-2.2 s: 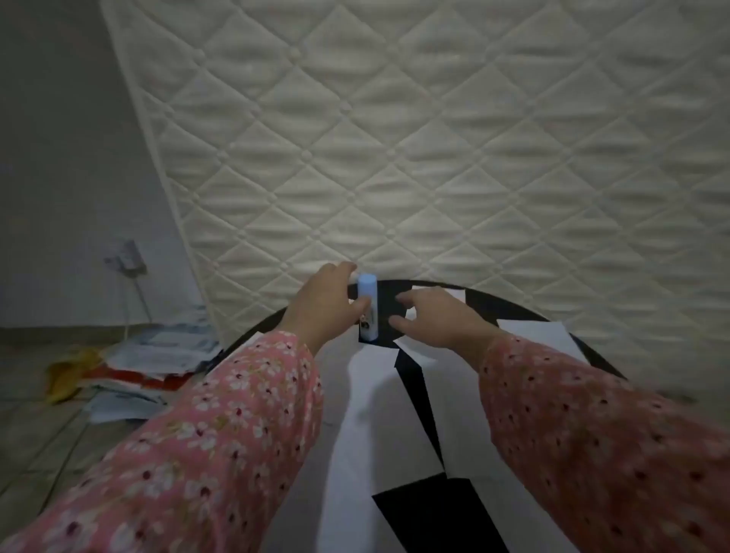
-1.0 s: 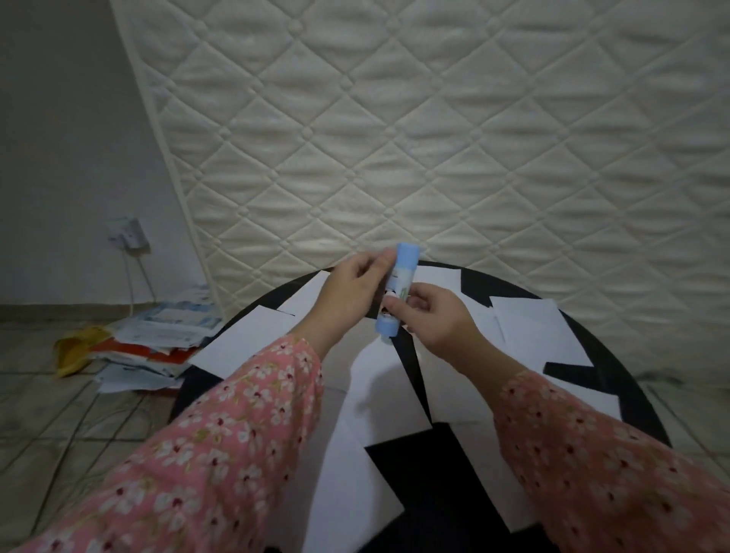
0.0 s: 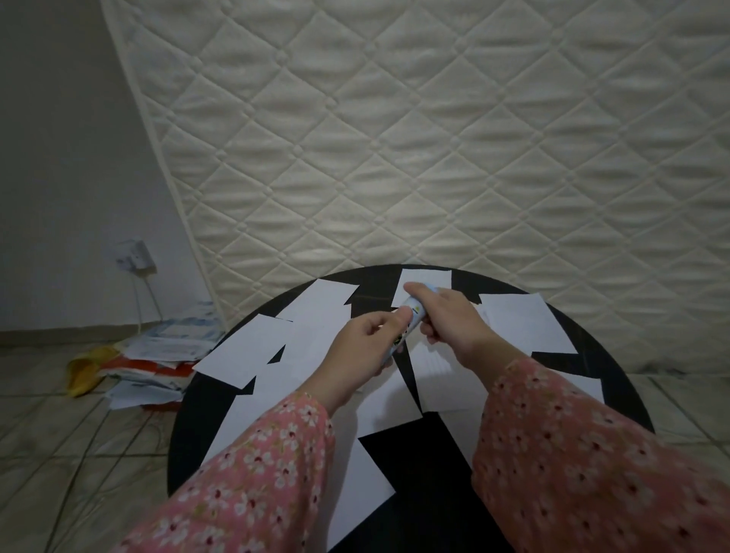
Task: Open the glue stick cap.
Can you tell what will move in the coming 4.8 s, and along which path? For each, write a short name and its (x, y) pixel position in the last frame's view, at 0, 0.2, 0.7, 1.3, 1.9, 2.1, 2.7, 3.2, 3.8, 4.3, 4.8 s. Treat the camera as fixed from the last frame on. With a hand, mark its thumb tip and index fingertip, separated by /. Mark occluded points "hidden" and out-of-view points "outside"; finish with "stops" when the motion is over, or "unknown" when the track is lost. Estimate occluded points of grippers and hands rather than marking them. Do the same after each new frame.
light blue panda glue stick: (404, 324) (403, 331) (404, 319) (394, 306) (391, 321) (390, 317) (388, 304) (384, 316) (384, 306) (379, 311) (331, 298)
small blue glue cap: (425, 293) (429, 293) (430, 281) (411, 283) (426, 285) (427, 281) (417, 275) (412, 293) (418, 274) (405, 286) (390, 297)
left hand: (408, 306)/(412, 334) (406, 309)/(411, 338) (407, 303)/(410, 319) (396, 295)/(402, 314) (395, 297)/(405, 331) (387, 297)/(394, 324) (381, 290)/(385, 322) (378, 293)/(384, 327) (376, 288)/(393, 316) (369, 295)/(373, 328) (320, 285)/(337, 309)
right hand: (405, 283)/(411, 307) (407, 286)/(416, 310) (405, 273)/(410, 293) (404, 263)/(404, 284) (411, 273)/(410, 294) (409, 269)/(400, 285) (407, 269)/(393, 282) (412, 278)/(400, 282) (396, 269)/(389, 284) (396, 277)/(389, 291) (382, 305)/(387, 291)

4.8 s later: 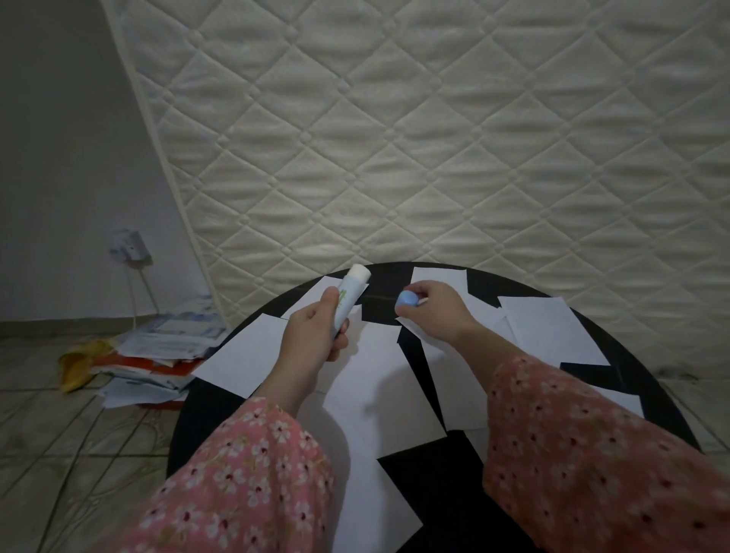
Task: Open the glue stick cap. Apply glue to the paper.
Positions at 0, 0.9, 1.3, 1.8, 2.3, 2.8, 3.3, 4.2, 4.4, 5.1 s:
light blue panda glue stick: (346, 302) (370, 284) (409, 299) (409, 302) (424, 307) (420, 303) (409, 305) (425, 302) (424, 304) (428, 295)
small blue glue cap: (407, 300) (394, 304) (387, 306) stops
left hand: (334, 287)/(352, 314) (372, 282)/(378, 280) (410, 319)/(417, 342) (427, 346)/(415, 362) (412, 356)/(423, 363) (426, 359)/(417, 354) (422, 365)/(416, 352) (425, 349)/(431, 350) (422, 354)/(429, 356) (414, 332)/(430, 344)
right hand: (398, 309)/(404, 293) (373, 269)/(362, 280) (418, 289)/(399, 294) (403, 295)/(393, 299) (423, 298)/(407, 292) (418, 296)/(402, 290) (407, 310)/(392, 297) (426, 296)/(404, 294) (427, 298)/(406, 293) (433, 288)/(410, 289)

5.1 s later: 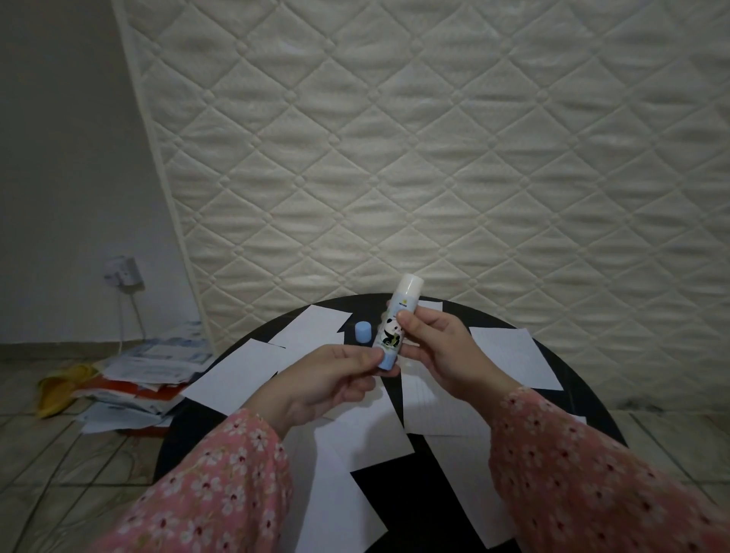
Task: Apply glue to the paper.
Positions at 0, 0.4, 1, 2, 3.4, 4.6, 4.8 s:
light blue panda glue stick: (397, 322) (397, 318) (393, 326) (395, 329) (323, 355) (333, 325) (336, 324)
white rectangular paper piece: (368, 425) (368, 425) (368, 425) (368, 425) (368, 420) (376, 390) (378, 393)
left hand: (384, 354)/(399, 366) (386, 353)/(397, 360) (398, 376)/(401, 373) (387, 375)/(401, 386) (350, 413)/(327, 372) (350, 369)/(338, 341) (349, 369)/(339, 341)
right hand: (400, 316)/(382, 316) (397, 313)/(381, 317) (391, 321)/(379, 321) (399, 322)/(379, 323) (383, 430)/(377, 395) (395, 408)/(363, 376) (402, 411)/(364, 381)

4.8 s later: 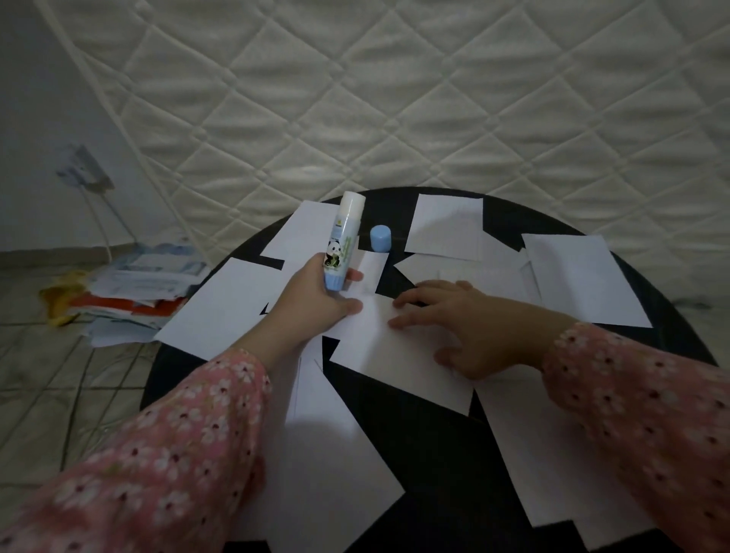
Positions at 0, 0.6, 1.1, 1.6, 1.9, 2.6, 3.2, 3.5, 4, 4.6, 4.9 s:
light blue panda glue stick: (343, 242) (377, 273) (384, 305) (378, 304) (401, 272) (457, 309) (464, 302) (450, 301) (411, 307) (367, 317) (346, 319)
white rectangular paper piece: (405, 348) (405, 386) (432, 417) (427, 402) (417, 393) (427, 399) (429, 396) (426, 395) (422, 398) stops
left hand: (363, 300)/(348, 263) (379, 290)/(361, 301) (400, 360)/(366, 329) (397, 358)/(358, 321) (401, 287)/(393, 294) (476, 292)/(455, 255) (468, 306)/(472, 245) (446, 306)/(464, 245) (407, 310)/(425, 247) (364, 318)/(382, 261) (342, 316)/(360, 261)
right hand: (433, 356)/(384, 317) (435, 383)/(415, 353) (462, 405)/(447, 349) (471, 386)/(461, 338) (466, 385)/(457, 340) (470, 400)/(461, 343) (464, 402)/(459, 349) (465, 402)/(460, 349) (467, 404)/(462, 355) stops

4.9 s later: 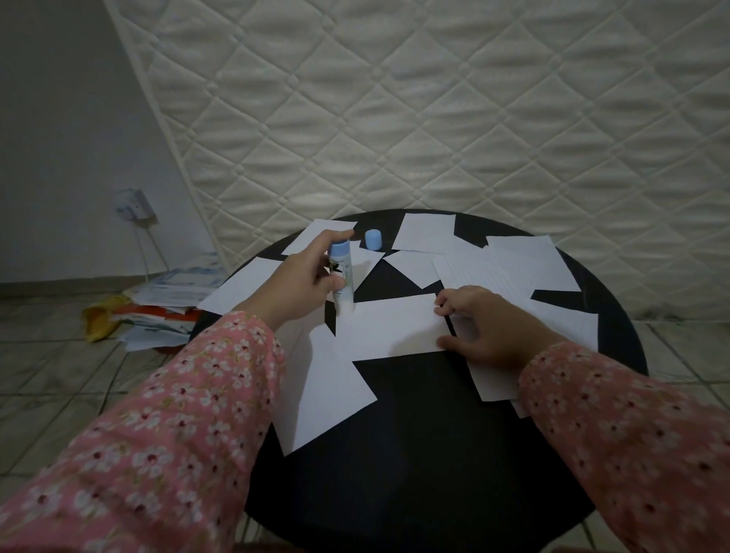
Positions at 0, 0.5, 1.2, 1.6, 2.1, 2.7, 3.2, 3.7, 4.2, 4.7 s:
light blue panda glue stick: (342, 278) (381, 259) (426, 302) (416, 300) (376, 293) (339, 286) (319, 234) (334, 243) (377, 274) (424, 304)
white rectangular paper piece: (391, 327) (389, 315) (399, 327) (395, 325) (394, 314) (388, 312) (397, 302) (394, 323) (402, 319) (401, 336)
left hand: (340, 277)/(352, 234) (390, 259)/(379, 215) (435, 310)/(434, 269) (425, 305)/(425, 269) (383, 300)/(385, 266) (352, 293)/(348, 261) (320, 233)/(306, 217) (344, 240)/(329, 221) (383, 269)/(374, 238) (435, 307)/(431, 275)
right hand: (435, 340)/(432, 311) (430, 327)/(433, 311) (434, 333)/(432, 313) (430, 333)/(433, 308) (429, 333)/(431, 306) (429, 333)/(432, 308) (426, 340)/(438, 322) (433, 333)/(416, 319) (434, 319)/(416, 297) (435, 333)/(420, 308)

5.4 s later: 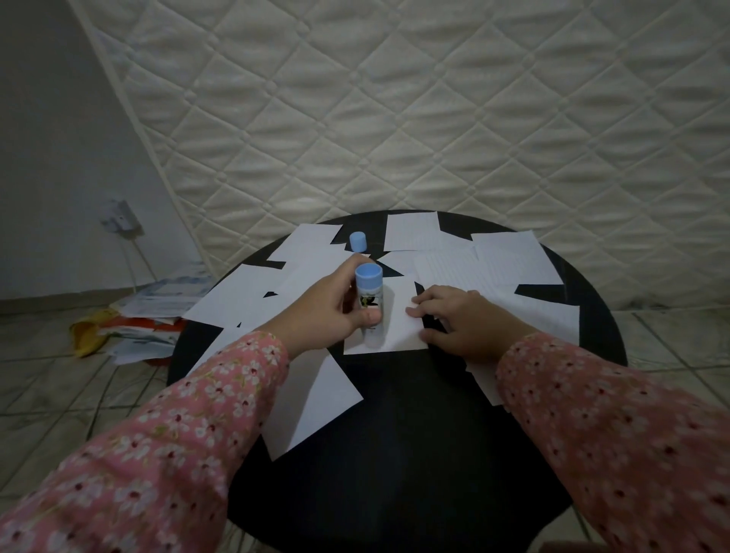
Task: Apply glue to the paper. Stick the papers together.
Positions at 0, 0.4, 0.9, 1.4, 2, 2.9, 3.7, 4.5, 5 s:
light blue panda glue stick: (371, 306) (349, 306) (334, 252) (384, 260) (388, 259) (341, 269) (336, 251) (360, 252) (360, 252)
white rectangular paper piece: (389, 316) (382, 314) (378, 331) (381, 335) (383, 334) (382, 334) (391, 338) (391, 348) (405, 351)
left hand: (383, 312)/(381, 277) (361, 312)/(359, 282) (344, 246)/(324, 230) (392, 260)/(380, 229) (394, 262)/(391, 229) (348, 271)/(342, 239) (358, 259)/(344, 254) (359, 326)/(329, 314) (332, 342)/(332, 316)
right hand: (418, 330)/(405, 307) (418, 330)/(406, 305) (413, 347)/(401, 324) (405, 330)/(401, 301) (404, 328)/(400, 299) (407, 329)/(401, 301) (418, 328)/(404, 302) (411, 320)/(394, 309) (414, 303)/(408, 283)

